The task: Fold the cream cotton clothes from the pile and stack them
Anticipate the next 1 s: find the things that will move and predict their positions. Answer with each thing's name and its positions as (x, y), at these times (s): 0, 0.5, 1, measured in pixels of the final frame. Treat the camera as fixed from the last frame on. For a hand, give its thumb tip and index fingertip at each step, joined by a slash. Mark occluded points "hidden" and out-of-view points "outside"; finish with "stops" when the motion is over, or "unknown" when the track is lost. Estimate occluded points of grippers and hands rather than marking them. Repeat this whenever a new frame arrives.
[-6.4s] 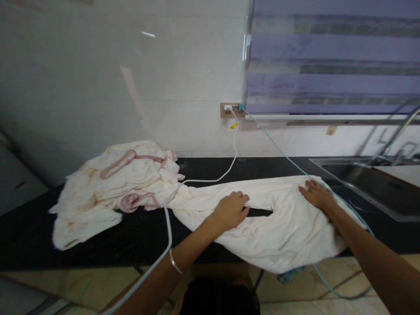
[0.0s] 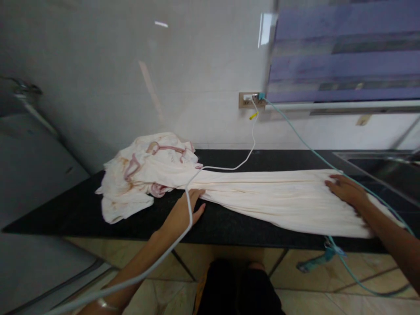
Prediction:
left hand: (205, 206)/(208, 195) (201, 202)/(200, 208) (196, 201)/(194, 193)

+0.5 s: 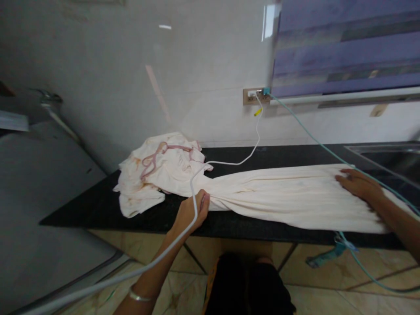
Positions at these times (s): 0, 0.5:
left hand: (209, 199)/(208, 204) (205, 197)/(202, 190)

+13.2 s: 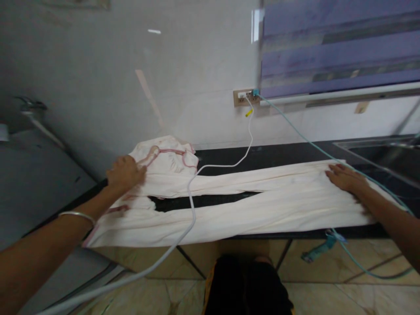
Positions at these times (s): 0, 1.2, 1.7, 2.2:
cream cotton pants: (253, 208) (257, 217) (248, 214) (250, 215)
left hand: (150, 166)/(139, 163) (227, 173)/(224, 164) (226, 173)/(226, 169) (240, 187)/(235, 184)

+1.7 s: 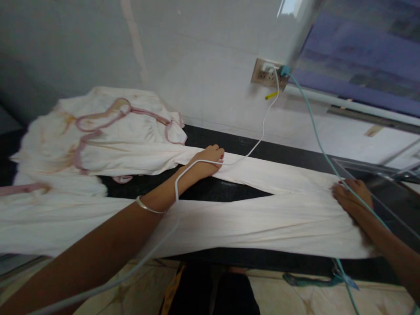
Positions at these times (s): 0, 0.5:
left hand: (221, 164)/(221, 160) (238, 190)/(231, 182)

